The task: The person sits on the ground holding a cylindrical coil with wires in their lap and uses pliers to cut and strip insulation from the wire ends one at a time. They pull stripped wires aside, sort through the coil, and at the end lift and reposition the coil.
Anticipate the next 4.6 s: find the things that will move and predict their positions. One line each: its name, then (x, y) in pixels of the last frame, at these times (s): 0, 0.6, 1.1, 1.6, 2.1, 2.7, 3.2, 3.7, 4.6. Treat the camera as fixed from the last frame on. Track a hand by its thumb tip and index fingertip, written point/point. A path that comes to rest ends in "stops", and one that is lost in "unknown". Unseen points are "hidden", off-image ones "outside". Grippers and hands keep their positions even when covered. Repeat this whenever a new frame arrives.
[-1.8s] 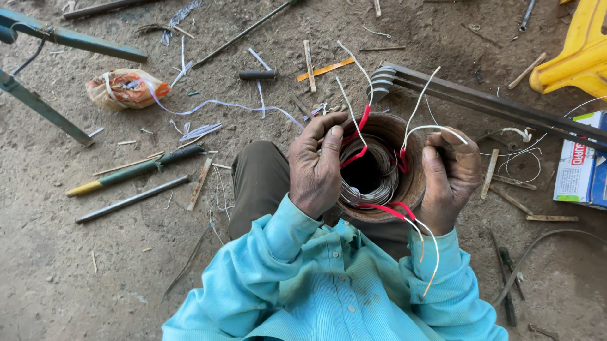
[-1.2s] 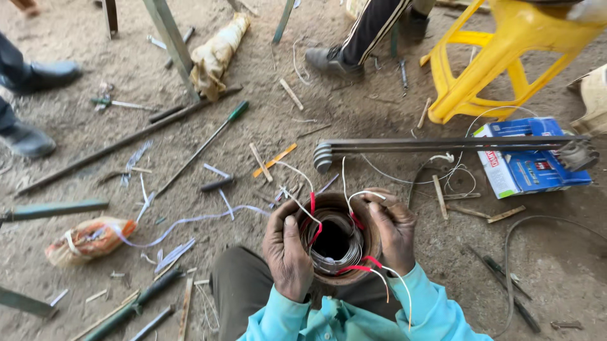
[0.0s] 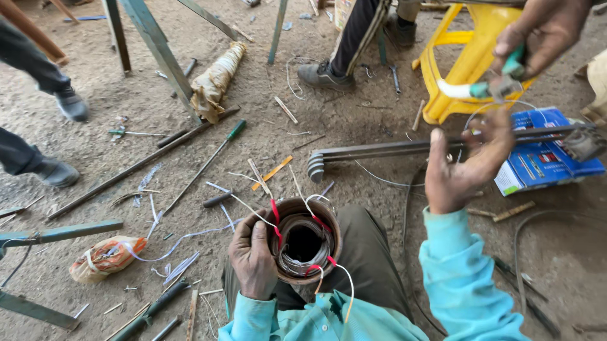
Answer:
cylindrical motor coil with wire leads: (301, 242) (303, 243) (306, 239) (291, 245) (291, 245) (291, 245) (291, 245) (280, 257) (284, 250)
green-handled cutting pliers: (496, 85) (509, 125) (430, 163) (357, 198) (198, 241) (192, 295) (210, 290) (235, 265) (242, 256)
left hand: (260, 223)/(263, 212) (259, 225)/(262, 214) (265, 219)/(269, 211) (217, 259)/(192, 237) (194, 267)/(197, 244) (210, 298)/(227, 267) (226, 287)/(236, 275) (248, 269)/(243, 262) (256, 261)/(247, 248)
right hand: (434, 132)/(493, 114) (496, 137)/(525, 141) unknown

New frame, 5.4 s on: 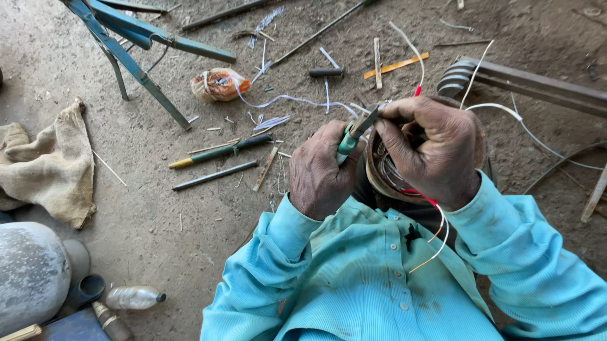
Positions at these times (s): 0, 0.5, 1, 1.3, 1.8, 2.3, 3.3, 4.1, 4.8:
cylindrical motor coil with wire leads: (417, 154) (417, 152) (415, 152) (421, 148) (408, 159) (414, 159) (412, 149) (404, 152) (398, 151)
green-handled cutting pliers: (352, 136) (348, 162) (340, 142) (346, 179) (337, 135) (322, 143) (236, 97) (331, 124) (341, 113)
left hand: (362, 142)/(354, 128) (367, 183)/(367, 174) (346, 151)/(342, 144) (365, 179)/(355, 165) (348, 159)/(335, 148) (321, 152)/(315, 121) (260, 96)/(265, 99) (342, 131)/(346, 126) (357, 126)/(356, 122)
right hand: (378, 120)/(385, 111) (372, 133)/(373, 126) (369, 144)/(367, 136) (373, 142)/(369, 134) (371, 144)/(365, 139) (355, 148)/(349, 140) (345, 141)/(392, 159) (403, 67)/(414, 15) (404, 41)/(399, 69)

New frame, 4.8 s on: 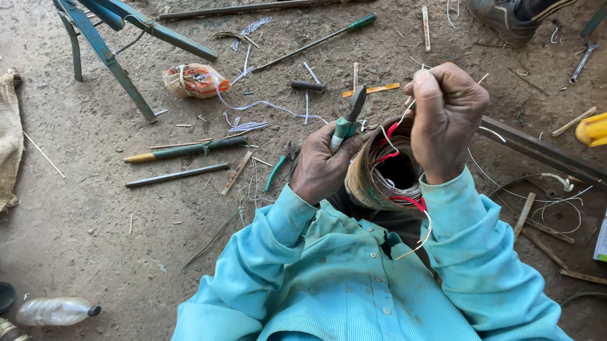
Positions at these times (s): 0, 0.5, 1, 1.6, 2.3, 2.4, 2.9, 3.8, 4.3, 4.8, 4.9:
green-handled cutting pliers: (346, 126) (349, 131) (352, 118) (357, 118) (357, 115) (357, 114) (349, 144) (344, 64) (348, 104) (357, 104) (354, 103)
left hand: (361, 139)/(358, 136) (360, 144)/(357, 139) (353, 134)/(352, 101) (362, 132)/(364, 111) (359, 128)/(357, 107) (358, 129)/(355, 109) (360, 159)/(357, 149) (357, 85)/(354, 73) (349, 113)/(338, 93) (357, 114)/(346, 104) (356, 109)/(346, 104)
right hand: (422, 72)/(412, 94) (430, 62)/(410, 79) (406, 100)/(398, 94) (398, 104)/(393, 97) (395, 104)/(390, 94) (395, 106)/(390, 94) (385, 110)/(385, 108) (370, 126)/(365, 119) (386, 111)/(379, 103) (359, 114)/(391, 125) (357, 111)/(399, 133)

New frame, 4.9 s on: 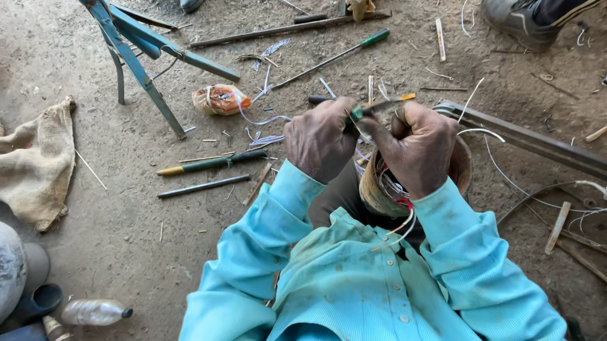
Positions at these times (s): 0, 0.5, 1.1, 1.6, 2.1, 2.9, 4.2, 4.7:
cylindrical motor coil with wire leads: (410, 173) (407, 175) (415, 172) (418, 181) (444, 152) (420, 154) (421, 175) (398, 180)
green-handled cutting pliers: (359, 113) (327, 117) (427, 96) (436, 112) (396, 121) (394, 94) (362, 143) (315, 162)
left hand: (361, 118)/(353, 114) (344, 121)/(341, 130) (439, 106)/(431, 102) (444, 124)/(434, 126) (407, 120)/(401, 117) (409, 102)/(410, 95) (378, 136)/(378, 136) (327, 153)/(329, 154)
right hand: (362, 119)/(402, 139) (394, 112)/(392, 119) (470, 172)/(481, 153) (461, 171)/(479, 156) (453, 122)/(450, 101) (487, 143)/(475, 128) (529, 190)/(517, 183) (396, 133)/(392, 122)

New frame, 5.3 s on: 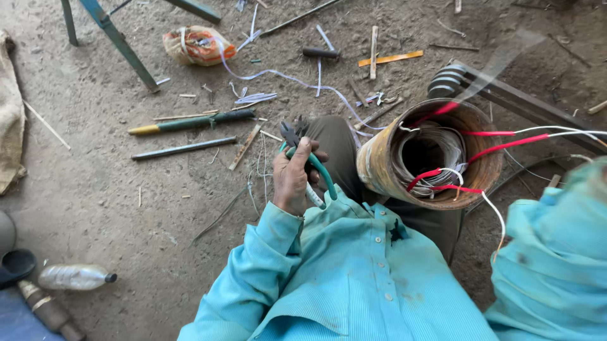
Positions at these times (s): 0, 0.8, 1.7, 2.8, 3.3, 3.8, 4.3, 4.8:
cylindrical motor coil with wire leads: (431, 153) (418, 163) (417, 162) (420, 167) (421, 167) (421, 163) (415, 165) (425, 164)
green-handled cutting pliers: (301, 156) (291, 135) (336, 136) (359, 126) (359, 125) (362, 125) (357, 127) (338, 114)
left hand: (305, 140)/(315, 147) (313, 144)/(325, 134) (346, 152)/(346, 143) (364, 139)/(364, 118) (361, 139)/(358, 116) (367, 135)/(360, 117) (365, 135)/(356, 126) (350, 122)/(341, 115)
right hand: (536, 70)/(533, 41) (434, 75)/(426, 53) (422, 96)/(401, 91) (399, 113)/(395, 105) (398, 114)/(395, 105) (399, 111)/(397, 102) (391, 115)/(392, 110) (380, 124)/(380, 118)

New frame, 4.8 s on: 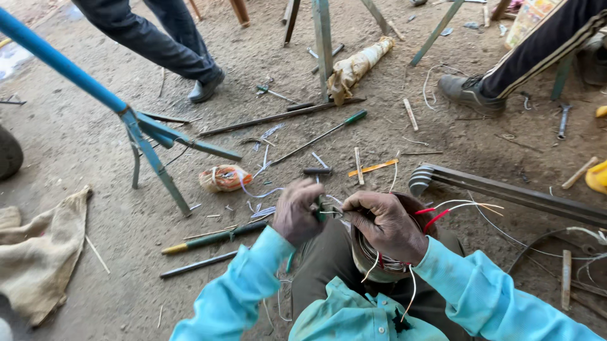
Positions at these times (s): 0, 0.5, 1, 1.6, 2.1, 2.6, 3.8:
cylindrical motor coil with wire leads: (391, 240) (389, 243) (389, 242) (383, 250) (374, 243) (376, 244) (383, 238)
green-handled cutting pliers: (321, 211) (324, 188) (320, 184) (326, 206) (337, 205) (277, 171) (338, 197)
left hand: (331, 216)/(323, 211) (331, 205)/(323, 197) (328, 192)/(329, 187) (322, 209)/(316, 196) (337, 211)/(330, 201) (290, 178)/(296, 183) (348, 205)/(343, 200)
right hand: (348, 214)/(347, 209) (350, 225)/(345, 219) (351, 224)/(346, 220) (348, 213)/(347, 209) (341, 214)/(360, 210) (343, 211)/(371, 220) (399, 168)/(384, 175)

